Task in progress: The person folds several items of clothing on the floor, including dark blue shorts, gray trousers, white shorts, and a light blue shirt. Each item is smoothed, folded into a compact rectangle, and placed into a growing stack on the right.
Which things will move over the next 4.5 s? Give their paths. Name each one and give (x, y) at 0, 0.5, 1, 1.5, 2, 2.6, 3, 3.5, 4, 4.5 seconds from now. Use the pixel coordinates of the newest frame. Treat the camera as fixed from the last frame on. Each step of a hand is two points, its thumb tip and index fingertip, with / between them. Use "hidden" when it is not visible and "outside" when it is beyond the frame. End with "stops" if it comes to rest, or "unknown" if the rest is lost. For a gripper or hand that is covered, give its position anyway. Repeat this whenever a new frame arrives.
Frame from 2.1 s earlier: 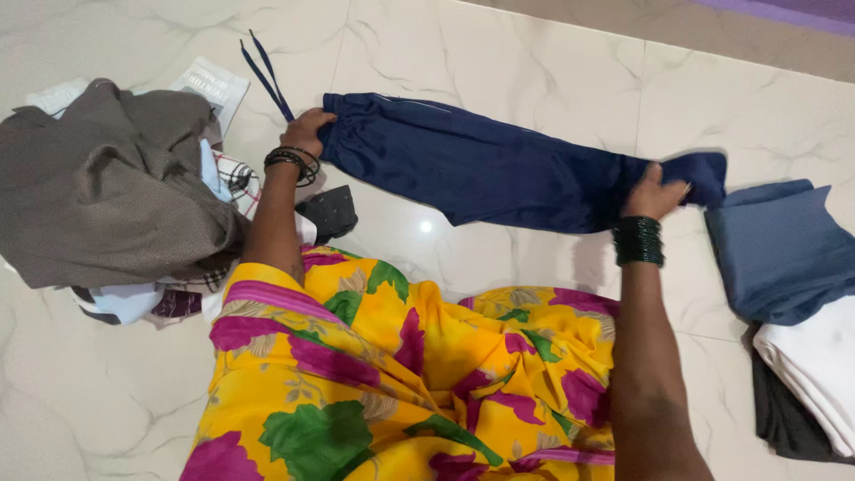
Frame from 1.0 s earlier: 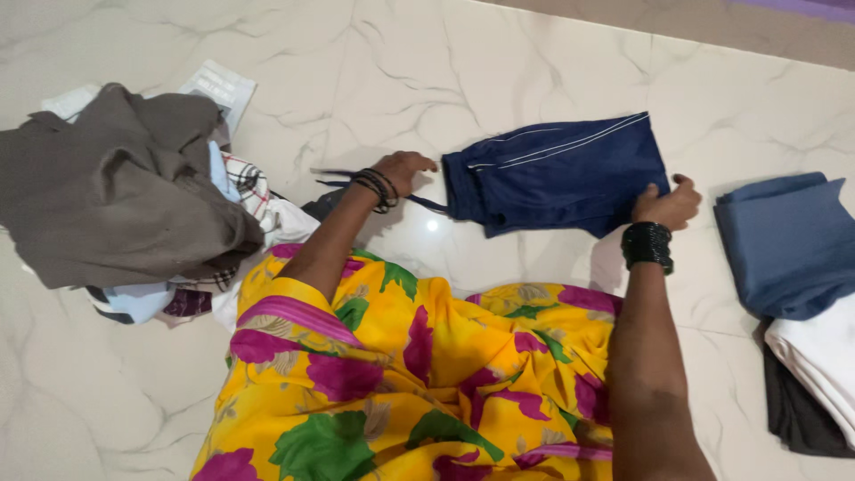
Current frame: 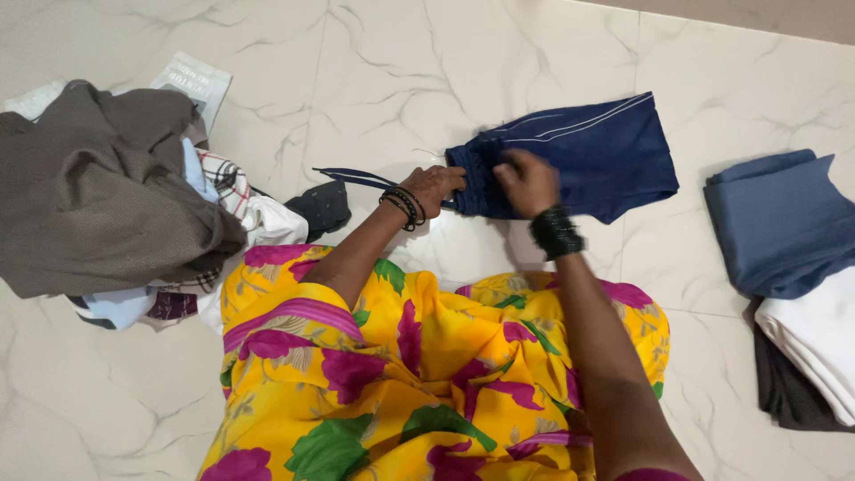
navy blue drawstring pants: (564, 160) (538, 162) (509, 170) (499, 166) (500, 166) (498, 170) (497, 176) (516, 167) (544, 168) (573, 176)
left hand: (432, 202)/(461, 188) (438, 188)/(456, 166) (428, 200)/(436, 199) (420, 196)/(425, 197) (417, 195)/(425, 197) (359, 144)/(396, 123) (369, 148)/(403, 131) (354, 142)/(396, 119) (371, 154)/(407, 138) (379, 155)/(412, 141)
right hand: (504, 171)/(513, 159) (479, 175)/(476, 150) (598, 167)/(631, 154) (598, 165)/(624, 136) (537, 169)/(550, 158) (467, 193)/(495, 147) (415, 197)/(423, 161) (513, 157)/(520, 139) (571, 172)/(590, 168) (598, 203)/(647, 199)

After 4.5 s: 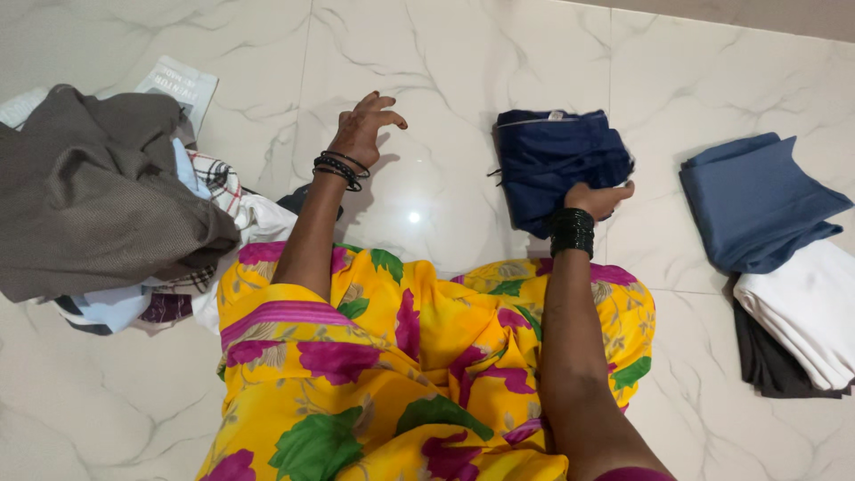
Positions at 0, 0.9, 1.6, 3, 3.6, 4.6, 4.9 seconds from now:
navy blue drawstring pants: (558, 163) (482, 147) (480, 154) (471, 194) (468, 209) (463, 173) (475, 170)
left hand: (367, 146)/(399, 131) (424, 204)/(447, 199) (424, 207)/(440, 205) (410, 177)/(435, 172) (415, 179)/(434, 185) (399, 179)/(423, 170) (412, 194)/(434, 186)
right hand: (584, 188)/(631, 183) (443, 158)/(450, 120) (461, 146)/(473, 117) (505, 150)/(522, 144) (485, 162)/(492, 140) (532, 142)/(539, 116) (555, 177)/(565, 160)

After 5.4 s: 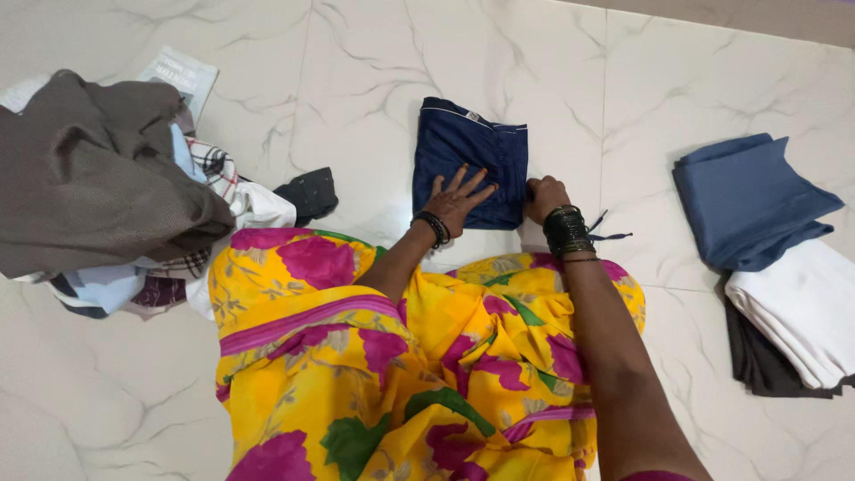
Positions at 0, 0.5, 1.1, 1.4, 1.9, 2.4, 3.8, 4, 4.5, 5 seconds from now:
navy blue drawstring pants: (472, 163) (472, 164) (471, 161) (469, 160) (468, 160) (505, 161) (694, 189) outside (765, 214) (756, 243)
left hand: (454, 219)/(497, 188) (452, 218)/(495, 187) (450, 218)/(494, 187) (450, 218)/(491, 187) (455, 214)/(485, 189) (453, 192)/(476, 169) (396, 202)/(429, 186) (411, 205)/(430, 188) (396, 211)/(421, 196) (424, 224)/(434, 205)
right hand: (527, 204)/(531, 186) (589, 188)/(591, 191) (529, 170)/(534, 160) (499, 160)/(507, 141) (497, 182)/(524, 150) (467, 186)/(503, 144) (719, 245)/(727, 200) outside (673, 241)/(712, 205) (503, 208)/(507, 196)

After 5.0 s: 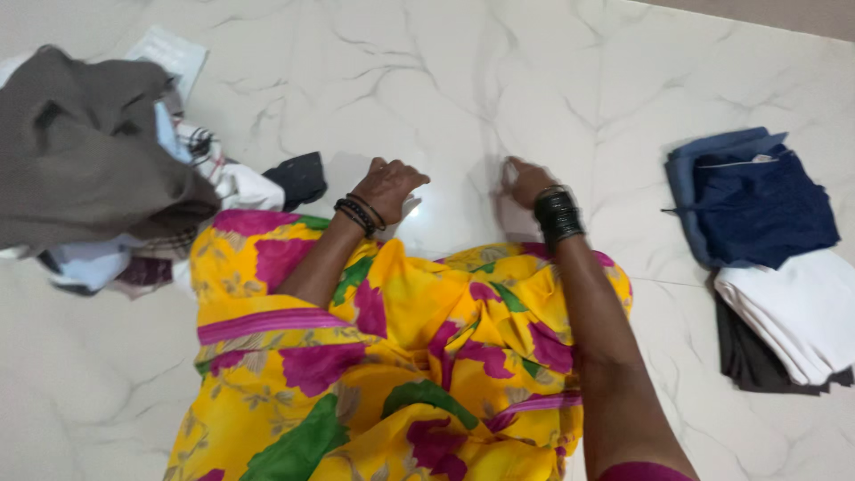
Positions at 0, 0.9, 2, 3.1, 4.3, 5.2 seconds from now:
gray trousers: (91, 154) (65, 149) (412, 105) (413, 107) (445, 127) (407, 127)
left hand: (417, 200)/(426, 181) (29, 194)/(29, 174) (333, 144)/(367, 110) (340, 180)/(366, 170) (355, 162)/(386, 149) (369, 175)/(377, 163)
right hand: (498, 187)/(501, 176) (449, 230)/(455, 177) (585, 382)/(589, 345) (475, 335)/(473, 311) (551, 144)/(566, 136) (466, 148)/(461, 122)

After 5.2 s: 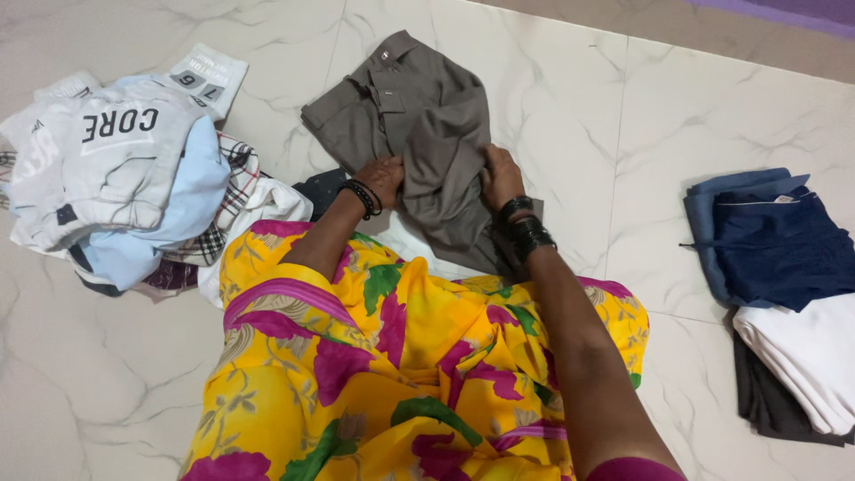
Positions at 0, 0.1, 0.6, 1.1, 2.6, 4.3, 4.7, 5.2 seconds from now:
gray trousers: (427, 147) (429, 147) (469, 144) (472, 154) (500, 143) (480, 126) (488, 145) (479, 134)
left hand: (391, 190)/(400, 180) (384, 185)/(391, 178) (367, 144)/(388, 118) (367, 152)/(395, 116) (365, 171)/(395, 167) (424, 173)/(442, 163) (390, 166)/(410, 142) (308, 157)/(320, 126)
right hand: (486, 170)/(484, 145) (486, 174)/(485, 159) (818, 126)/(820, 112) (504, 243)/(520, 227) (536, 34)/outside (624, 169)/(635, 145) (779, 286)/(781, 279) (524, 215)/(527, 202)

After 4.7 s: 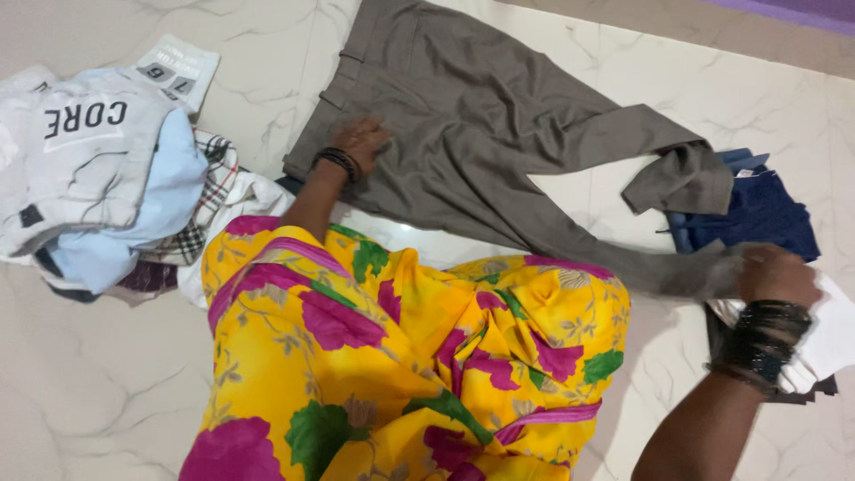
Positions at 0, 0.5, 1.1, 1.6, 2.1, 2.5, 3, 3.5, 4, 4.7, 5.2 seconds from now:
navy blue drawstring pants: (759, 216) (759, 216) (759, 216) (759, 216) (759, 216) (759, 216) (759, 216) (759, 216) (759, 216) (759, 218) (775, 229)
gray trousers: (468, 134) (458, 123) (440, 122) (426, 103) (425, 111) (419, 106) (419, 104) (418, 103) (417, 99) (420, 86) (427, 81)
folded slate blue garment: (684, 230) (684, 230) (684, 230) (684, 230) (684, 230) (684, 230) (684, 230) (684, 230) (684, 230) (718, 158) (721, 198)
left hand: (370, 158)/(389, 133) (285, 152)/(296, 120) (314, 121)/(339, 87) (302, 130)/(320, 88) (297, 129)/(312, 91) (285, 131)/(295, 87) (277, 124)/(289, 85) (276, 130)/(286, 85) (280, 123)/(290, 84) (320, 133)/(358, 81) (336, 136)/(373, 91)
right hand: (750, 260)/(752, 253) (506, 203)/(508, 189) (631, 133)/(647, 123) (721, 48)/(738, 34) (637, 171)/(654, 163) (587, 166)/(607, 159) (637, 179)/(654, 164) (682, 158)/(699, 145) (638, 221)/(648, 209) (669, 198)/(682, 192) (653, 151)/(677, 142)

